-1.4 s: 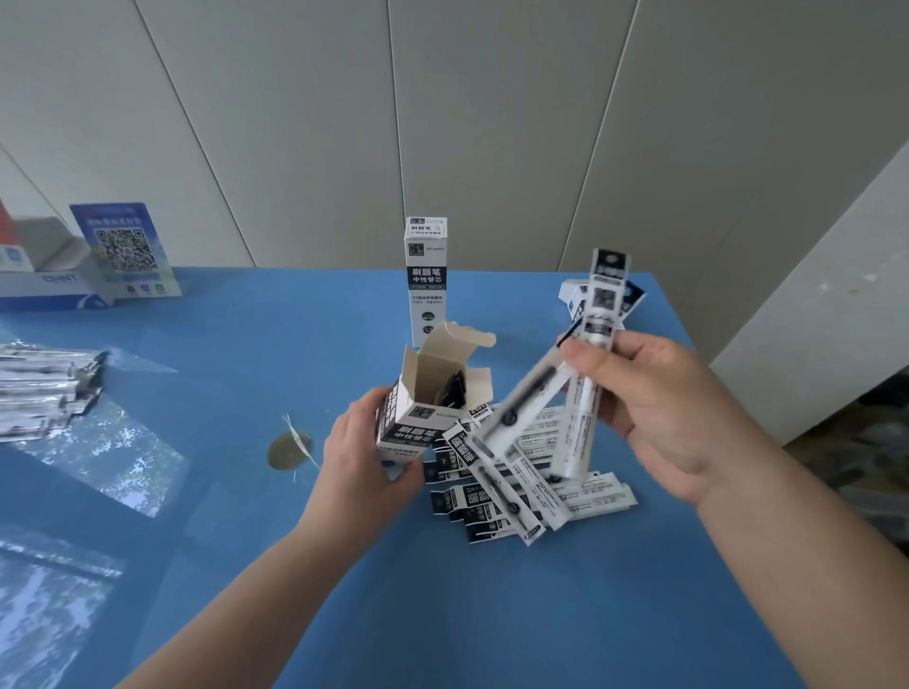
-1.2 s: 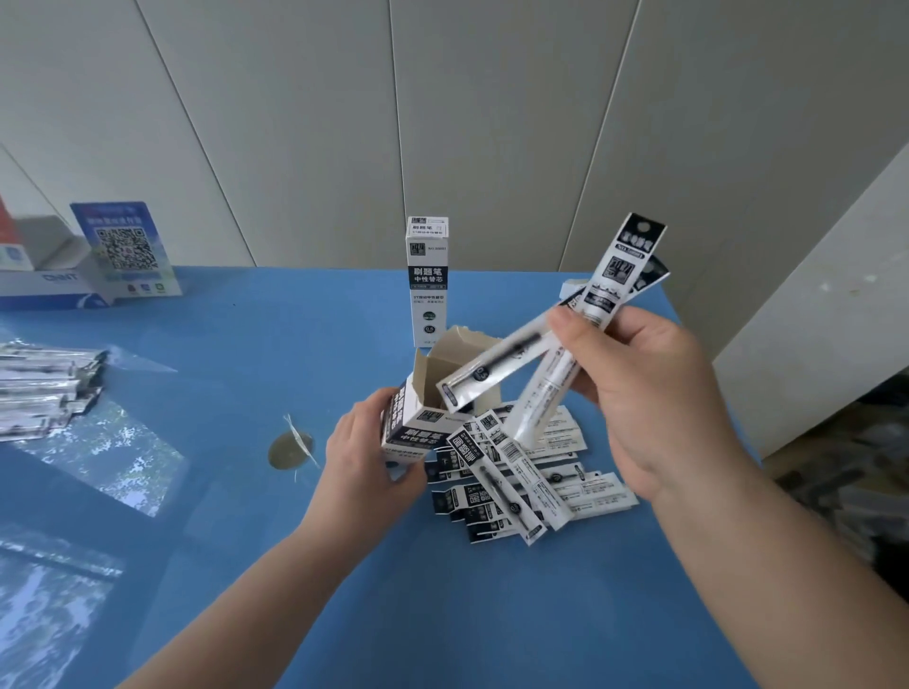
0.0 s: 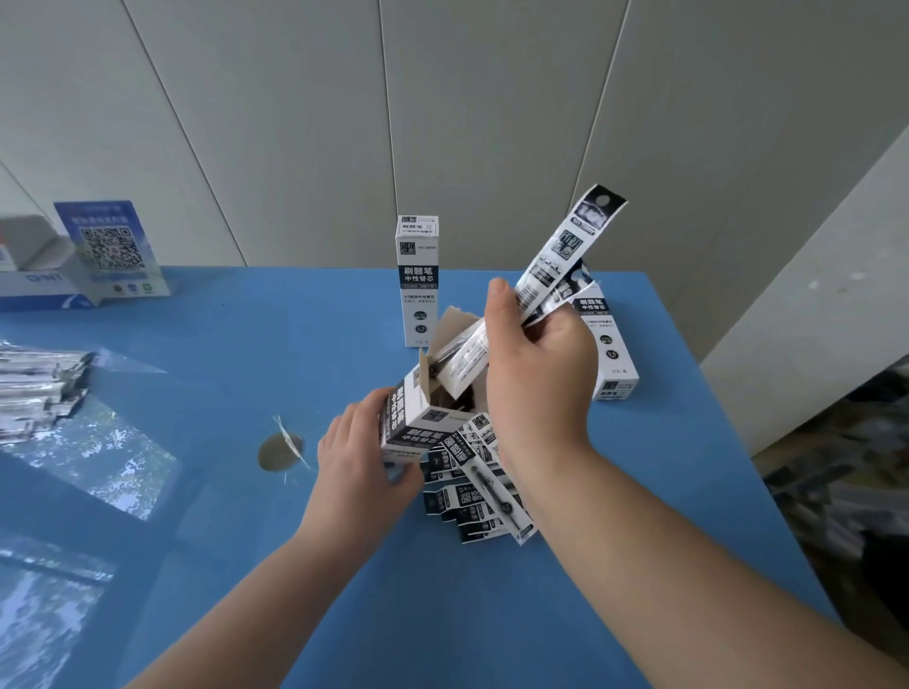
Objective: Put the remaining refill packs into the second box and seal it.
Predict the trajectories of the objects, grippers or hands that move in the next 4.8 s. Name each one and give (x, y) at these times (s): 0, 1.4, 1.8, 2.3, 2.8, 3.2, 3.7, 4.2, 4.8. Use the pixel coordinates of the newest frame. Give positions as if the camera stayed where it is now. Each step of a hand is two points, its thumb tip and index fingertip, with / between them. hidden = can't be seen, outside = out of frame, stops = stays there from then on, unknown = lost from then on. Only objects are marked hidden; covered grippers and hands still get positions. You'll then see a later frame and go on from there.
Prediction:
pair of pen refill packs: (493, 483) (509, 461) (548, 370) (545, 310) (484, 339) hidden hidden hidden hidden
pair of pen refill packs: hidden (492, 452) (492, 452) (492, 452) (492, 452) (492, 452) (497, 450) (515, 457) (575, 345)
right hand: (500, 281)/(510, 342) (492, 439)/(522, 455) (533, 364)/(533, 365) (522, 325)/(510, 332) (437, 365)/(466, 360) (514, 437)/(505, 406) (524, 447)/(517, 450) (542, 446)/(550, 463) (549, 340)/(545, 341)

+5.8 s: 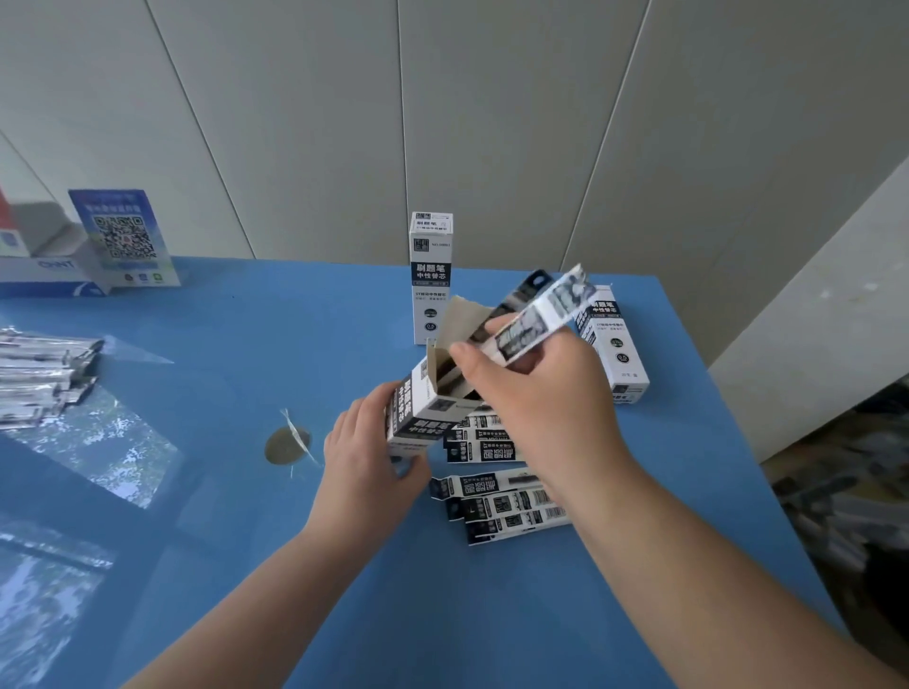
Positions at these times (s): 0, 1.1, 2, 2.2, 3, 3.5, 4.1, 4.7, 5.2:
pair of pen refill packs: (486, 446) (486, 446) (545, 418) (549, 392) (537, 281) hidden hidden hidden hidden
pair of pen refill packs: (483, 420) (483, 420) (483, 420) (483, 420) (483, 420) (483, 420) (490, 424) (534, 365) (594, 310)
right hand: (461, 347)/(479, 351) (508, 430)/(508, 400) (531, 413)/(536, 422) (541, 389)/(543, 388) (528, 292)/(515, 295) (454, 357)/(485, 342) (496, 434)/(496, 420) (541, 393)/(545, 398) (554, 329)/(552, 327)

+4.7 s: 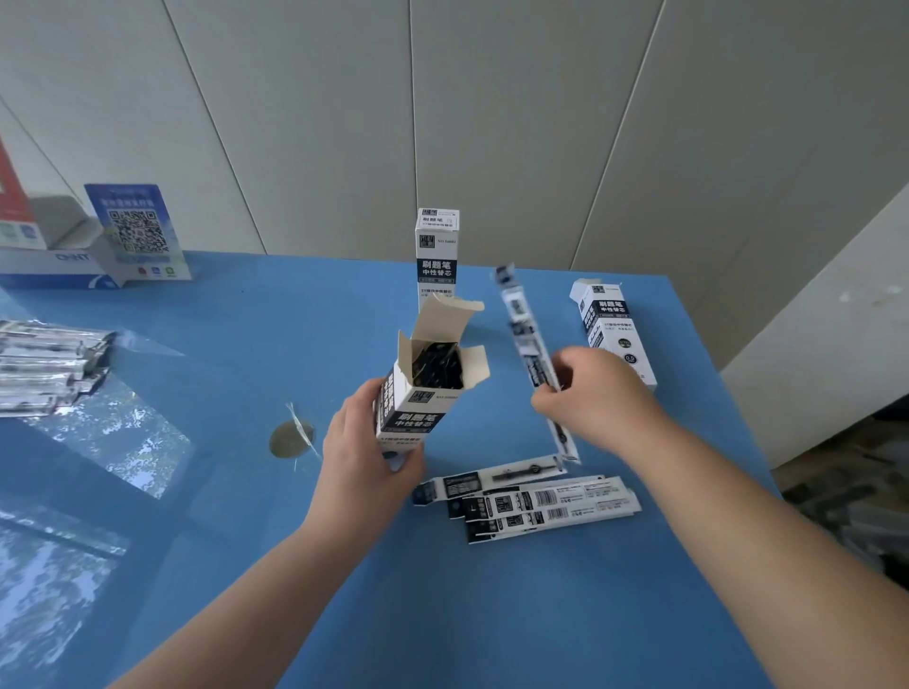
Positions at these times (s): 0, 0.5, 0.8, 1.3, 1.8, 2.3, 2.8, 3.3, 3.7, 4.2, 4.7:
pair of pen refill packs: (537, 364) (593, 307) (576, 265) (511, 277) hidden hidden hidden hidden hidden hidden hidden
pair of pen refill packs: (518, 484) (518, 484) (518, 484) (518, 484) (518, 484) (504, 481) (526, 447) (559, 436) (577, 365) (585, 311) (565, 259)
bunch of three pen refill packs: (547, 509) (547, 509) (547, 509) (547, 509) (547, 509) (547, 509) (541, 496) (525, 501) stops
right hand: (545, 392)/(549, 397) (557, 327)/(554, 325) (523, 294)/(520, 312) (450, 323)/(461, 338) (454, 334)/(457, 339) (511, 507)/(493, 457) (515, 470)/(542, 455) (527, 448)/(550, 432) (561, 343)/(563, 367) (590, 269)/(572, 312) (547, 239)/(545, 271)

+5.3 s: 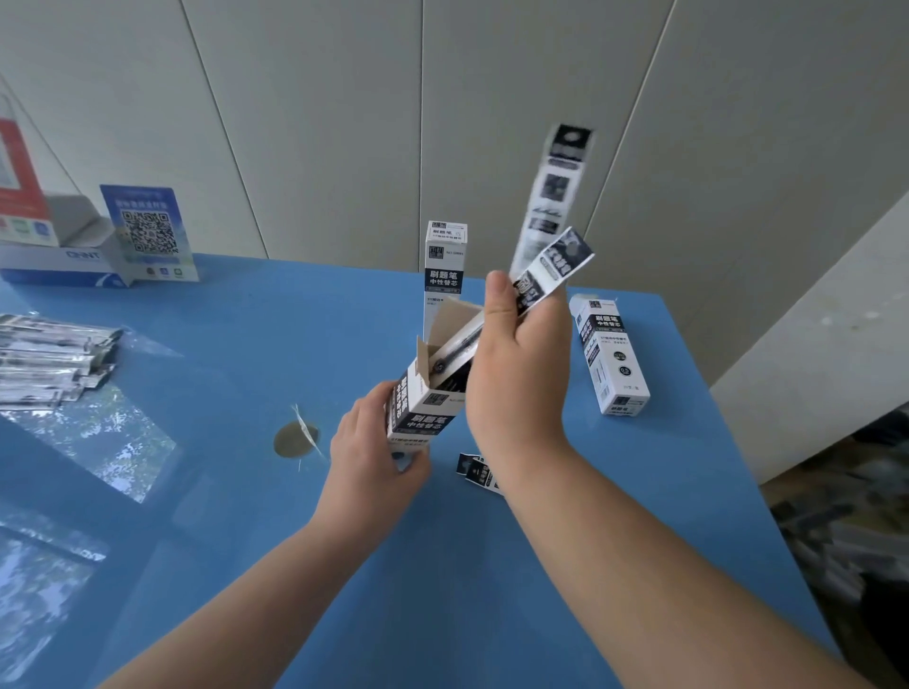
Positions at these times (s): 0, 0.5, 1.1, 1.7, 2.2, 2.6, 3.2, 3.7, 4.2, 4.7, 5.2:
pair of pen refill packs: (525, 277) (512, 300) (524, 295) (535, 285) (517, 295) (487, 308) (476, 338) (502, 307) (466, 325) (462, 334) (458, 351)
right hand: (497, 270)/(497, 303) (441, 326)/(455, 352) (466, 319)/(469, 343) (486, 308)/(495, 336) (468, 324)/(470, 346) (431, 340)/(450, 360) (445, 348)/(464, 365) (507, 284)/(539, 315) (426, 337)/(455, 370) (426, 374)/(469, 377) (428, 372)/(480, 391)

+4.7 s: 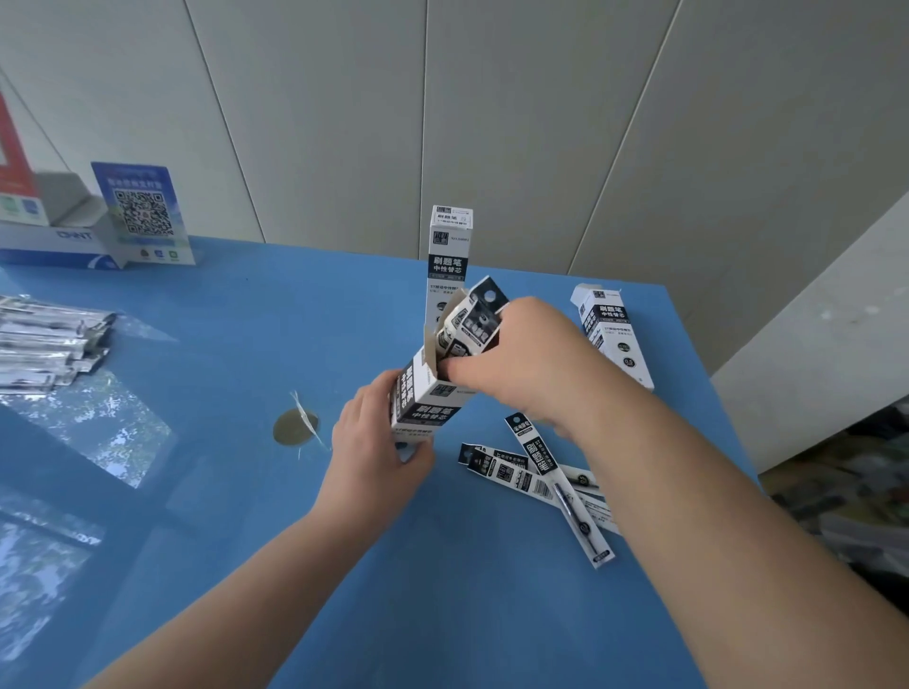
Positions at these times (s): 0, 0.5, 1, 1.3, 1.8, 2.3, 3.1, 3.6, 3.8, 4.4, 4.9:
black-and-white refill box: (430, 391) (435, 393) (430, 388) (431, 391) (421, 386) (452, 420) (462, 444) (459, 446) (458, 445) (483, 408) (562, 293)
pair of pen refill packs: (472, 321) (467, 339) (448, 342) hidden hidden hidden hidden hidden hidden hidden hidden
left hand: (421, 442)/(407, 379) (425, 443)/(417, 380) (424, 440)/(406, 376) (428, 439)/(407, 374) (444, 428)/(404, 366) (453, 419)/(447, 354) (444, 375)/(454, 378) (447, 381)/(459, 386) (447, 393)/(461, 394) (505, 440)/(452, 325) (581, 299)/(547, 225)
right hand: (431, 362)/(475, 366) (434, 360)/(486, 380) (431, 361)/(467, 368) (434, 358)/(443, 366) (458, 361)/(471, 346) (470, 392)/(474, 359) (503, 399)/(496, 390) (492, 409)/(496, 388) (481, 420)/(468, 379) (513, 408)/(515, 337) (703, 427)/(707, 390)

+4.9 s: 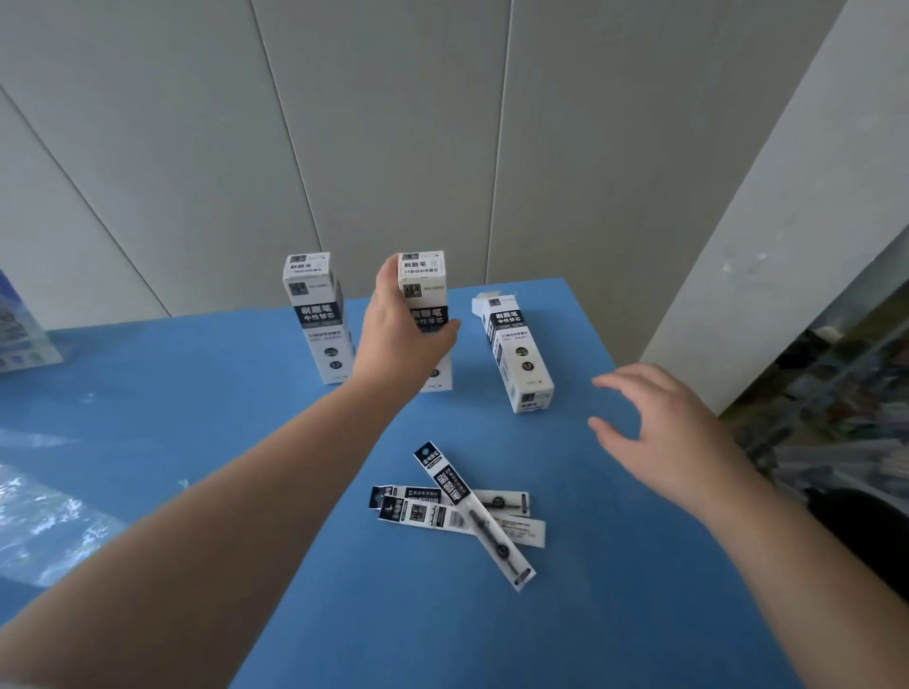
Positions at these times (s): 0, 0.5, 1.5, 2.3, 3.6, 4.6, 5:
black-and-white refill box: (516, 354) (516, 354) (522, 346) (448, 421) (280, 492) (329, 473) (392, 433)
bunch of three pen refill packs: (464, 513) (464, 513) (464, 513) (464, 513) (438, 438) (337, 451) hidden
left hand: (456, 320)/(404, 254) (453, 334)/(402, 299) (560, 341)/(500, 343) (486, 490)/(445, 408) (303, 540)/(254, 501) (352, 524)/(314, 460) (426, 477)/(382, 438)
right hand: (594, 421)/(593, 382) (604, 422)/(602, 381) (635, 408)/(632, 379) (531, 498)/(549, 464) (368, 467)/(367, 474) (309, 446)/(307, 435) (500, 408)/(497, 405)

